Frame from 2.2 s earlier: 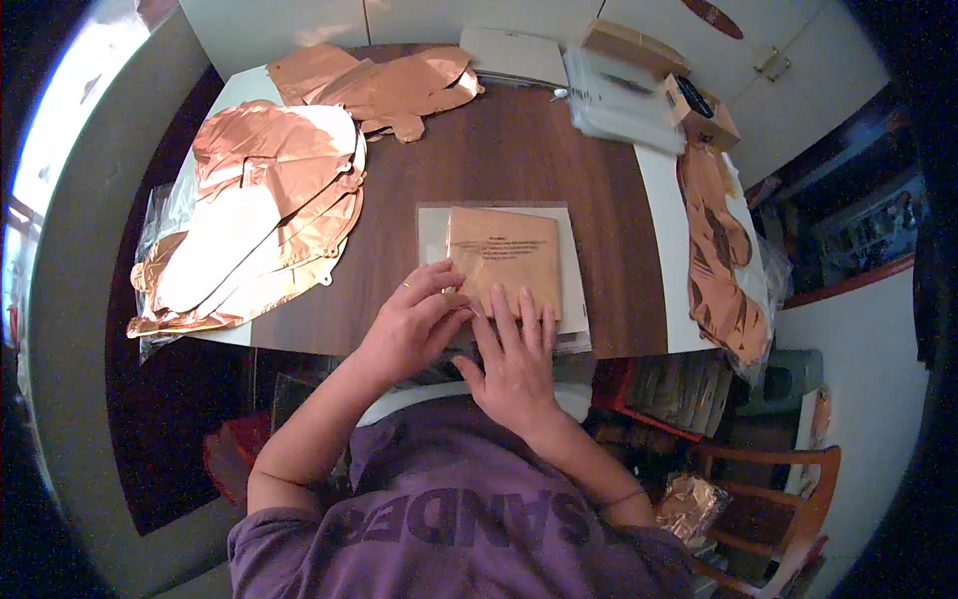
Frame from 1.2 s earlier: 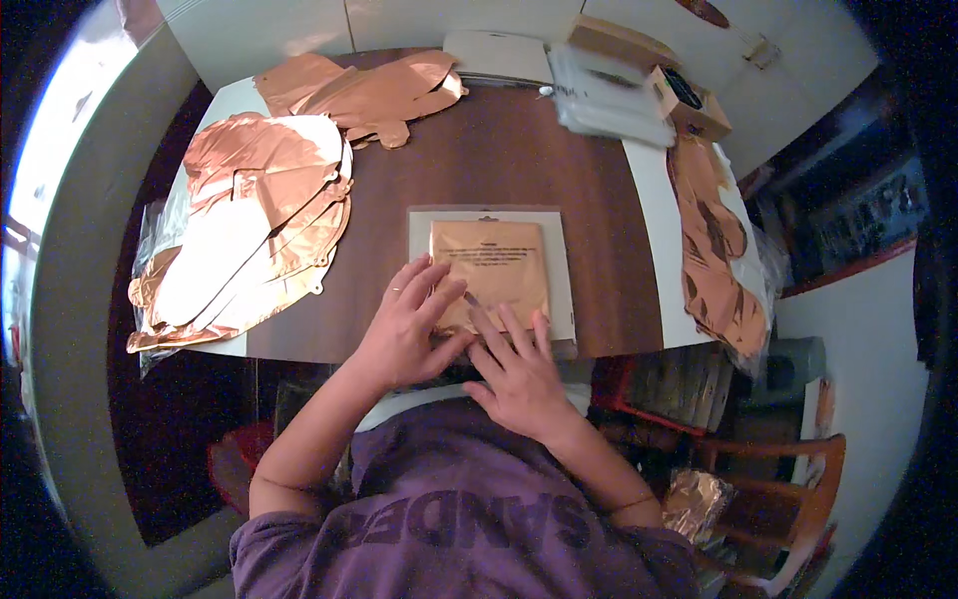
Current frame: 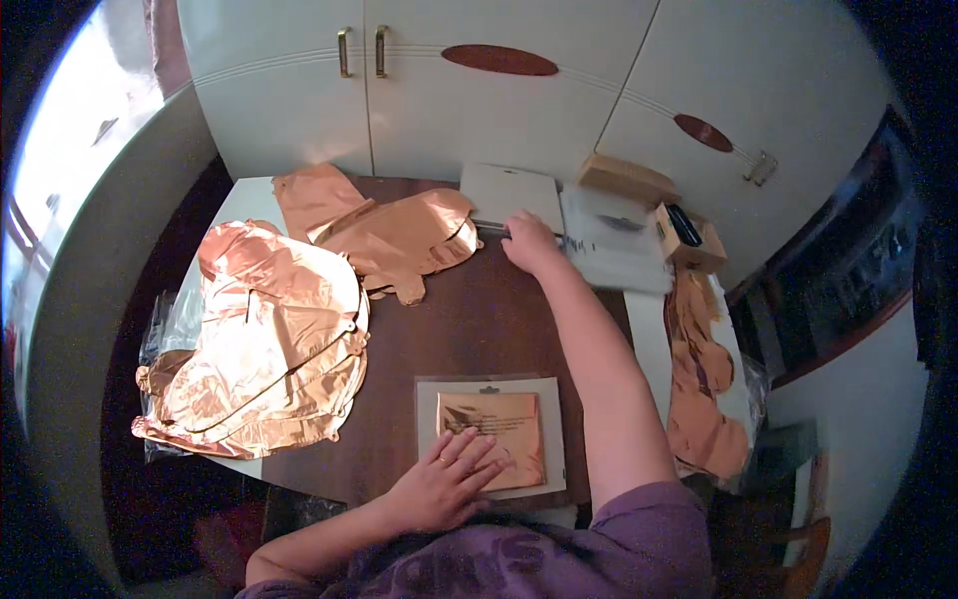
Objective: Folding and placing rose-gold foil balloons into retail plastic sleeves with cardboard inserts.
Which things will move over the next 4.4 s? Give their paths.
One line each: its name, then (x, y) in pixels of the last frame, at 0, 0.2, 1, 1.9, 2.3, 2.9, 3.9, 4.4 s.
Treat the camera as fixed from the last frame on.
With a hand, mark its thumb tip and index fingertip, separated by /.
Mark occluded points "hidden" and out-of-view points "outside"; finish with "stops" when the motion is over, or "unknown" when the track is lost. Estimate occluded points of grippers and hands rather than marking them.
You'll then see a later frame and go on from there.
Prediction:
thin clear plastic straw: (494, 229) (497, 228) (559, 341) (532, 488) (524, 489) hidden hidden hidden
clear adhesive backing strip: hidden hidden hidden hidden hidden (524, 517) (398, 512) hidden
left hand: (483, 503)/(501, 458) (484, 503)/(501, 458) (478, 499)/(492, 472) (500, 490)/(505, 480) (493, 494)/(502, 481) (513, 522)/(533, 499) (374, 522)/(369, 523) (284, 525)/(283, 525)
right hand: (506, 238)/(507, 231) (517, 241)/(514, 237) (569, 368)/(574, 371) (559, 490)/(575, 486) (560, 487)/(568, 474) (559, 511)/(567, 503) (536, 525)/(545, 519) (535, 532)/(542, 534)

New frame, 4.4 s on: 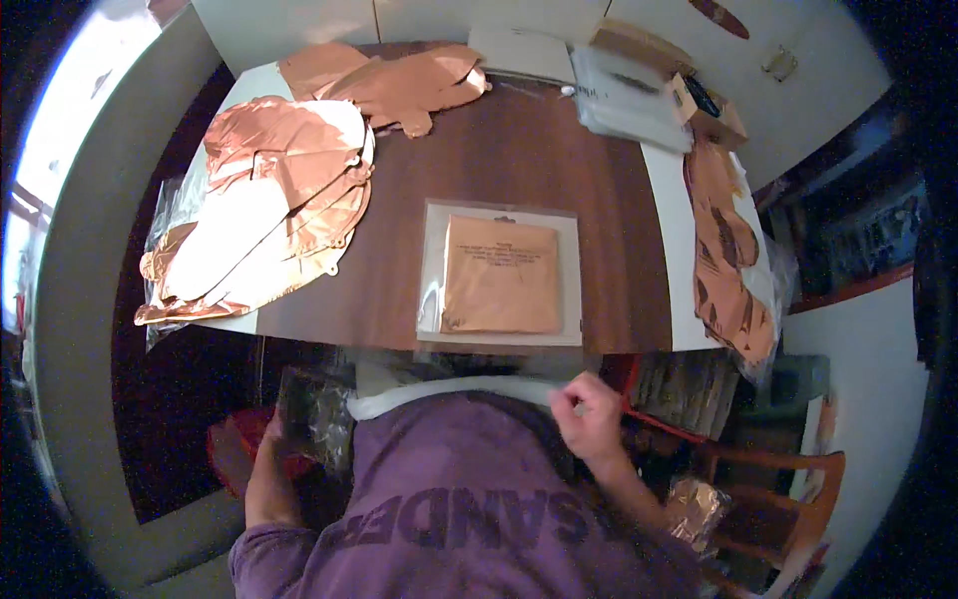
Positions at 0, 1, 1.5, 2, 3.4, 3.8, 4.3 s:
clear sleeve with folded rose-gold balloon and card: (501, 277) (514, 307) (524, 306) (531, 312) (533, 311) (541, 307) (526, 303)
left hand: (298, 424)/(298, 425) (306, 410)/(308, 408) (501, 279)/(492, 242) (522, 288)/(523, 230) (535, 309)/(534, 235) (533, 358)/(537, 273) (512, 369)/(525, 297)
right hand: (550, 396)/(557, 398) (535, 367)/(517, 382) (538, 369)/(524, 371) (530, 376)/(515, 379) (540, 373)/(522, 378) (548, 369)/(536, 371) (536, 374)/(527, 370)

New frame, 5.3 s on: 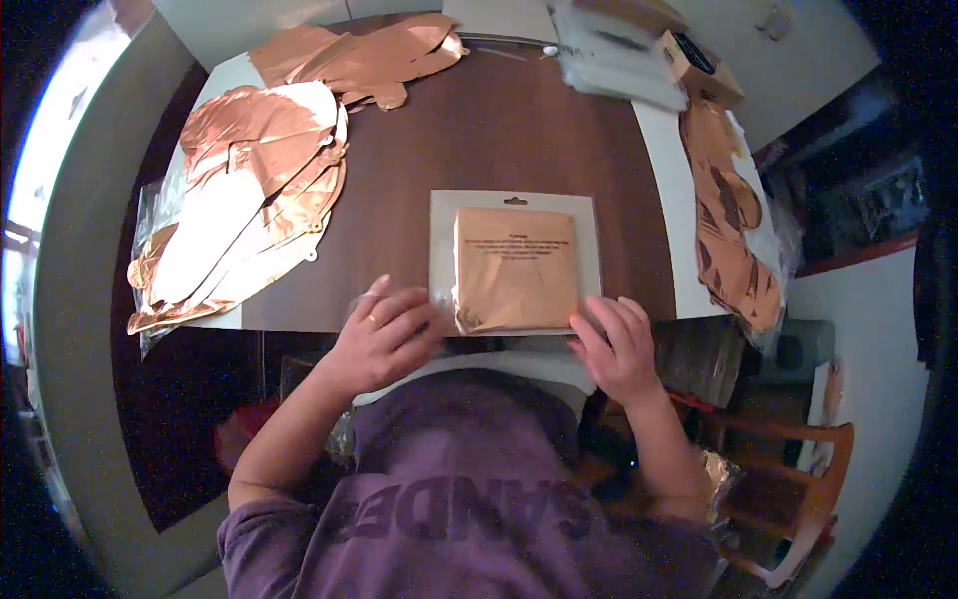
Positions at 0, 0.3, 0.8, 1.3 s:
left hand: (430, 349)/(434, 327) (428, 332)/(423, 327) (433, 347)/(458, 307) (439, 344)/(462, 297)
right hand: (576, 343)/(583, 316) (571, 336)/(579, 326) (570, 309)/(595, 281) (601, 298)/(602, 273)

